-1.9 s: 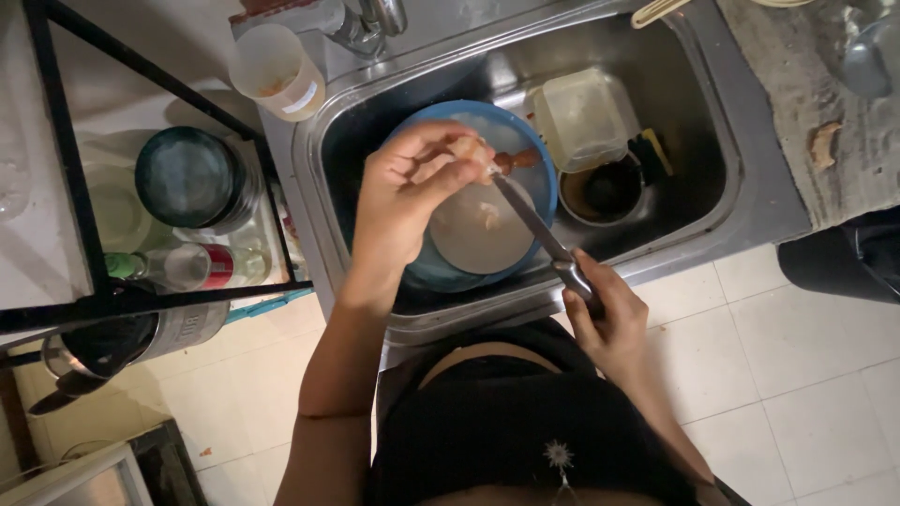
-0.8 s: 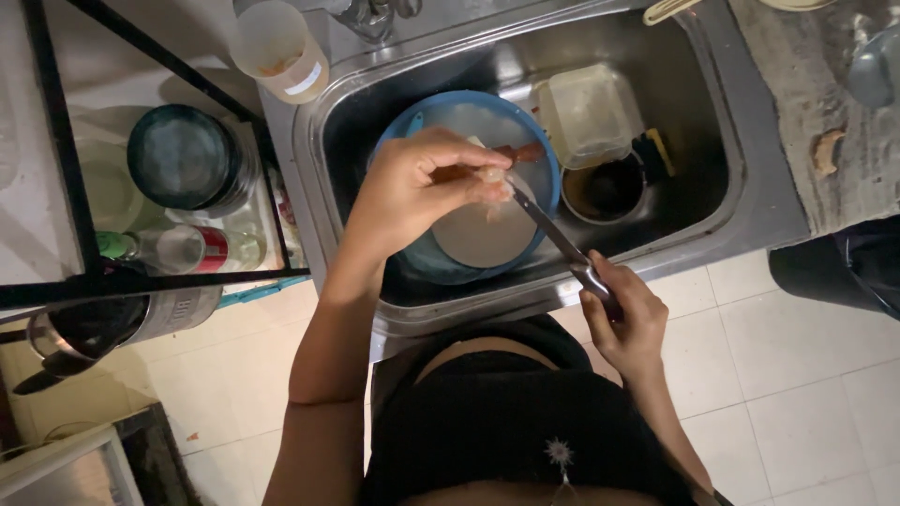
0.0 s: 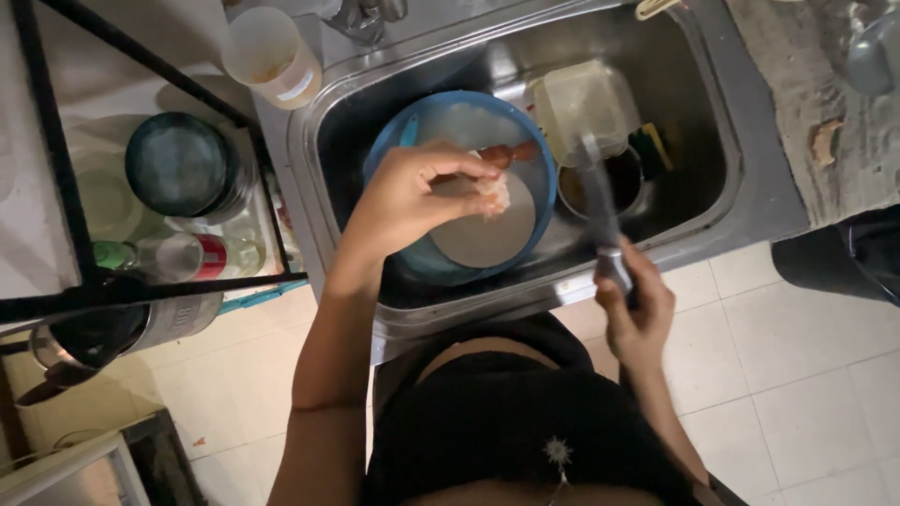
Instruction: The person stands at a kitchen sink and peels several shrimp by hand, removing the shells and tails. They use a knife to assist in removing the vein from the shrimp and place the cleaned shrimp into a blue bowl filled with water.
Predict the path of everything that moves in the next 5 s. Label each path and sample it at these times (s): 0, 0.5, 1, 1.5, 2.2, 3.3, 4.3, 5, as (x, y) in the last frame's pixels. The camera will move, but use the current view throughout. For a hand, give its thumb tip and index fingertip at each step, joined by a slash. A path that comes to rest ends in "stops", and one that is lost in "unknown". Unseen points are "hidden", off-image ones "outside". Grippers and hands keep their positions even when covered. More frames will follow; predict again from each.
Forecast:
steel kitchen knife: (603, 218) (854, 119) (827, 99) (797, 120) stops
pale pink shrimp: (494, 193) (503, 145) (506, 113) (520, 139) (493, 167) (468, 172) (466, 190) (445, 206)
left hand: (505, 214)/(501, 174) (486, 166)/(487, 140) (484, 140)/(476, 134) (495, 161)/(474, 137) (484, 172)/(470, 159) (464, 163)/(455, 154) (476, 193)/(472, 160) (462, 214)/(450, 167)
right hand: (600, 278)/(613, 244) (823, 187)/(853, 153) (835, 158)/(850, 122) (496, 187)/(510, 147) (486, 191)/(495, 167) (523, 195)/(523, 195) (478, 182)/(481, 165) (569, 191)/(578, 185)

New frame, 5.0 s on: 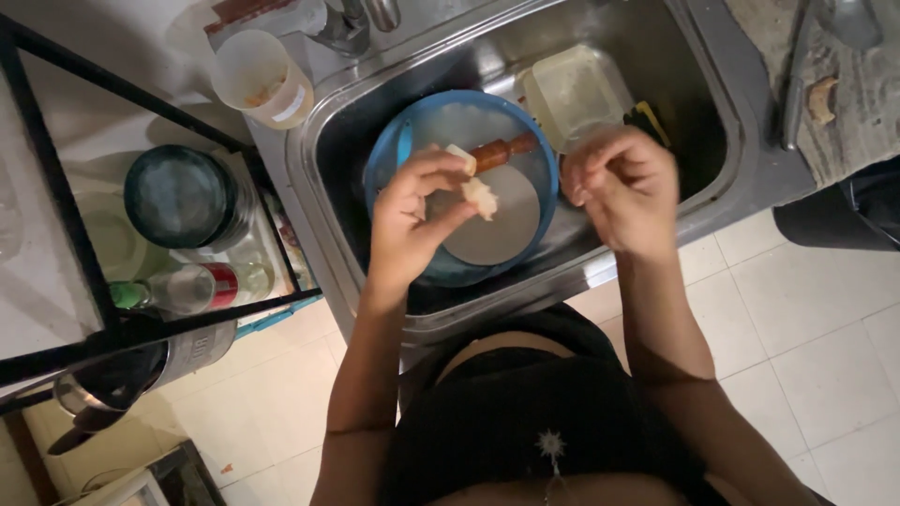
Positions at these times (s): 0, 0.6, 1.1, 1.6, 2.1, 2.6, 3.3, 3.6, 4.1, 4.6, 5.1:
pale pink shrimp: (478, 197) (459, 156) (599, 167) (855, 111) hidden hidden (819, 106) stops
pale pink shrimp: hidden hidden hidden hidden hidden hidden (405, 164) (429, 182) (442, 212) (435, 208) (430, 225)
left hand: (480, 206)/(463, 160) (445, 167)/(432, 134) (555, 186)/(537, 150) (366, 191)/(373, 183) (243, 95)/(253, 76) (280, 76)/(279, 86) (419, 179)/(405, 137) (449, 199)/(424, 172) (460, 232)/(441, 207) (457, 229)/(442, 200) (457, 249)/(437, 221)
right hand: (586, 170)/(593, 164) (515, 209)/(500, 201) (574, 186)/(578, 169) (831, 99)/(858, 92) (655, 166)/(658, 158) (602, 187)/(600, 176) (429, 186)/(426, 158) (432, 196)/(434, 174) (438, 220)/(438, 198) (443, 214)/(448, 197) (434, 234)/(433, 220)

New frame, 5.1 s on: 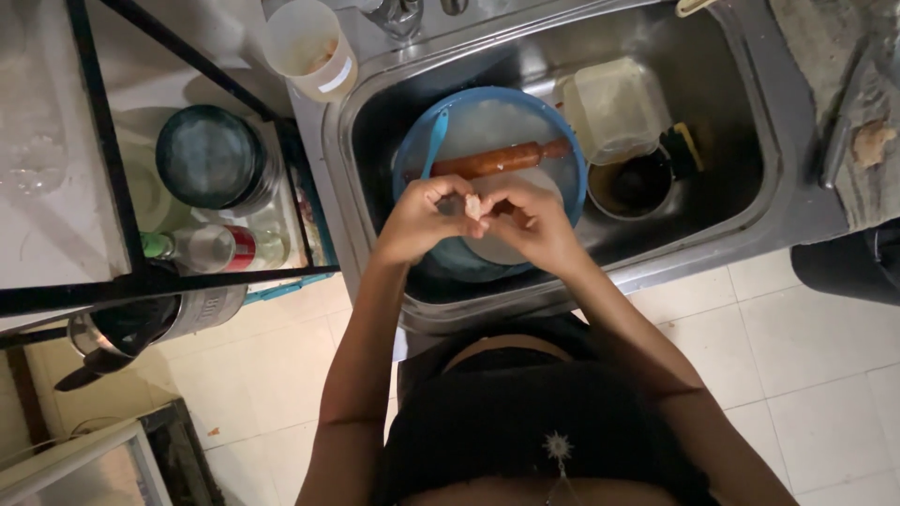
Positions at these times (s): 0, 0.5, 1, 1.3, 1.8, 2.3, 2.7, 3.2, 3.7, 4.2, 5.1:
pale pink shrimp: (474, 208) (473, 204) (478, 189) (482, 183) (478, 176) (478, 177) (480, 185) (474, 194) (457, 191) (467, 192) (463, 186)
left hand: (497, 235)/(481, 205) (491, 227)/(477, 205) (500, 211)/(477, 195) (497, 193)/(477, 185) (476, 182)/(468, 181) (482, 185)/(471, 186) (475, 196)/(479, 188) (481, 190)/(474, 176) (445, 175)/(438, 164) (476, 189)/(459, 166) (465, 187)/(472, 186)
right hand: (477, 217)/(479, 203) (473, 210)/(477, 208) (487, 192)/(486, 191) (494, 184)/(494, 187) (474, 187)/(486, 179) (475, 186)/(484, 179) (486, 175)/(497, 172) (494, 181)/(500, 174) (511, 171)/(524, 166) (456, 205)/(455, 192) (489, 192)/(492, 195)

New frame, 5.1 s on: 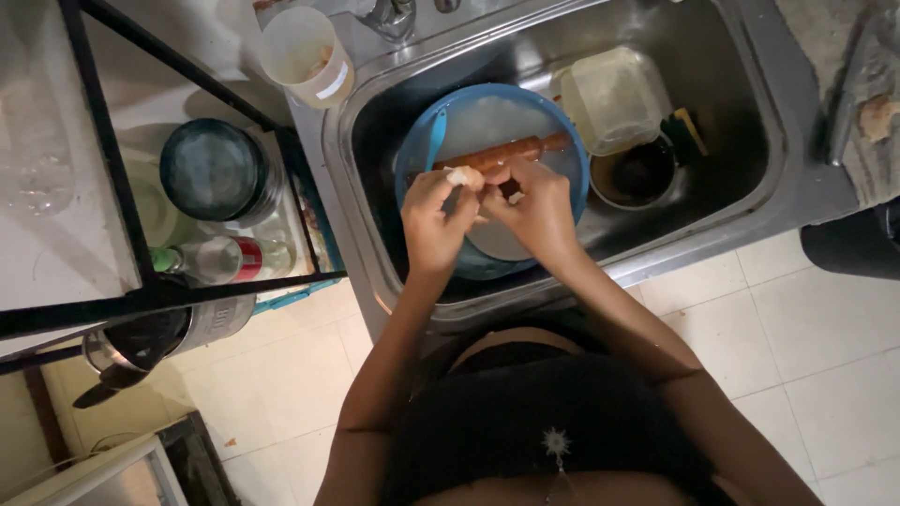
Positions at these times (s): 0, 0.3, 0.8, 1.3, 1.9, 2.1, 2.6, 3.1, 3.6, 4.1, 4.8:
pale pink shrimp: (468, 180) (469, 178) (477, 176) (480, 180) (473, 173) (469, 169) (455, 171) (457, 164) (474, 169) stops
right hand: (495, 184)/(498, 187) (490, 188)/(492, 176) (495, 179)/(497, 177) (495, 181)/(501, 181) (497, 177)/(504, 185) (492, 179)/(498, 186) (493, 181)/(503, 176) (483, 193)/(477, 174) (477, 195)/(482, 179) (474, 206)/(477, 192) (478, 195)/(479, 191)

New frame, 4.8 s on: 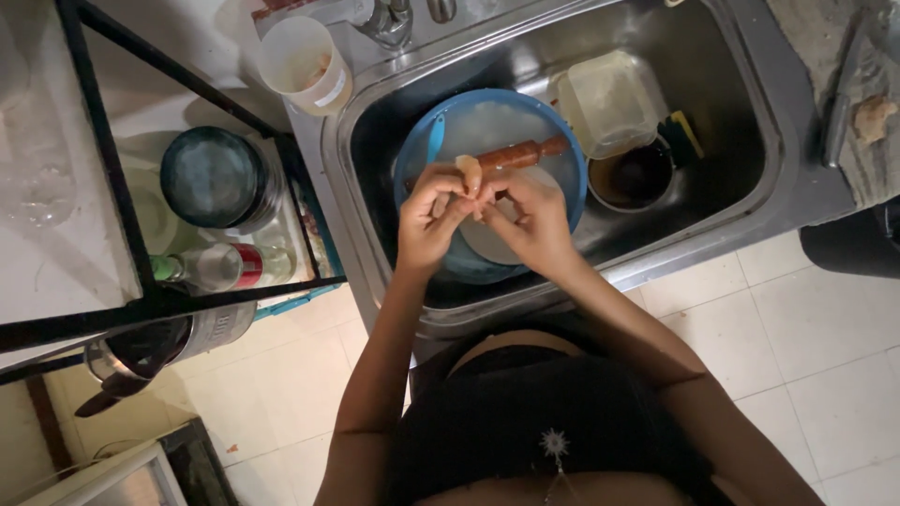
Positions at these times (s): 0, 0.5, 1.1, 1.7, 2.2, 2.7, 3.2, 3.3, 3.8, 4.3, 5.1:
pale pink shrimp: (471, 180) (484, 185) (483, 190) (477, 190) (462, 196) (464, 197) (472, 196) (472, 194) (473, 194) (476, 196) (468, 192)
right hand: (475, 203)/(476, 199) (480, 199)/(484, 196) (479, 210)/(479, 203) (496, 194)/(497, 186) (526, 185)/(526, 182) (525, 193)/(509, 186) (473, 201)/(477, 185) (481, 201)/(476, 185) (484, 195)/(481, 191) (489, 197)/(489, 187) (505, 186)/(505, 174)

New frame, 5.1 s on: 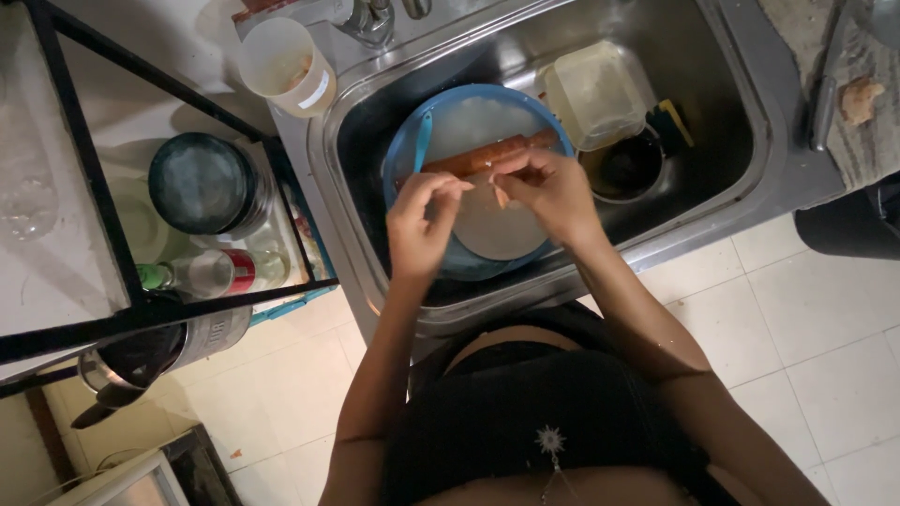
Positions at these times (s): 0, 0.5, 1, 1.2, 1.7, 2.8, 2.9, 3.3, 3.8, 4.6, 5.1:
steel kitchen knife: (828, 73) (828, 73) (828, 73) (828, 73) (828, 73) (647, 155) (637, 148) (617, 104) (625, 88) (558, 218) (547, 229)
pale pink shrimp: (453, 187) (491, 203) (520, 189) (535, 184) (555, 169) (554, 167) (558, 181) (561, 199) (541, 178) (484, 154) (489, 152)
left hand: (460, 186)/(461, 181) (494, 202)/(493, 196) (513, 210)/(514, 199) (539, 191)/(546, 185) (546, 178)/(548, 178) (567, 163)/(578, 151) (562, 168)/(567, 155) (555, 175)/(555, 184) (531, 192)/(529, 184) (465, 151)/(470, 130) (474, 152)/(481, 131)
right hand: (491, 180)/(490, 168) (504, 189)/(488, 203) (560, 182)/(556, 171) (555, 197)/(558, 187) (776, 114)/(769, 111) (638, 233)/(643, 208) (626, 233)/(627, 213) (568, 208)/(592, 175) (556, 188)/(584, 163) (582, 272)/(574, 263) (585, 276)/(570, 301)

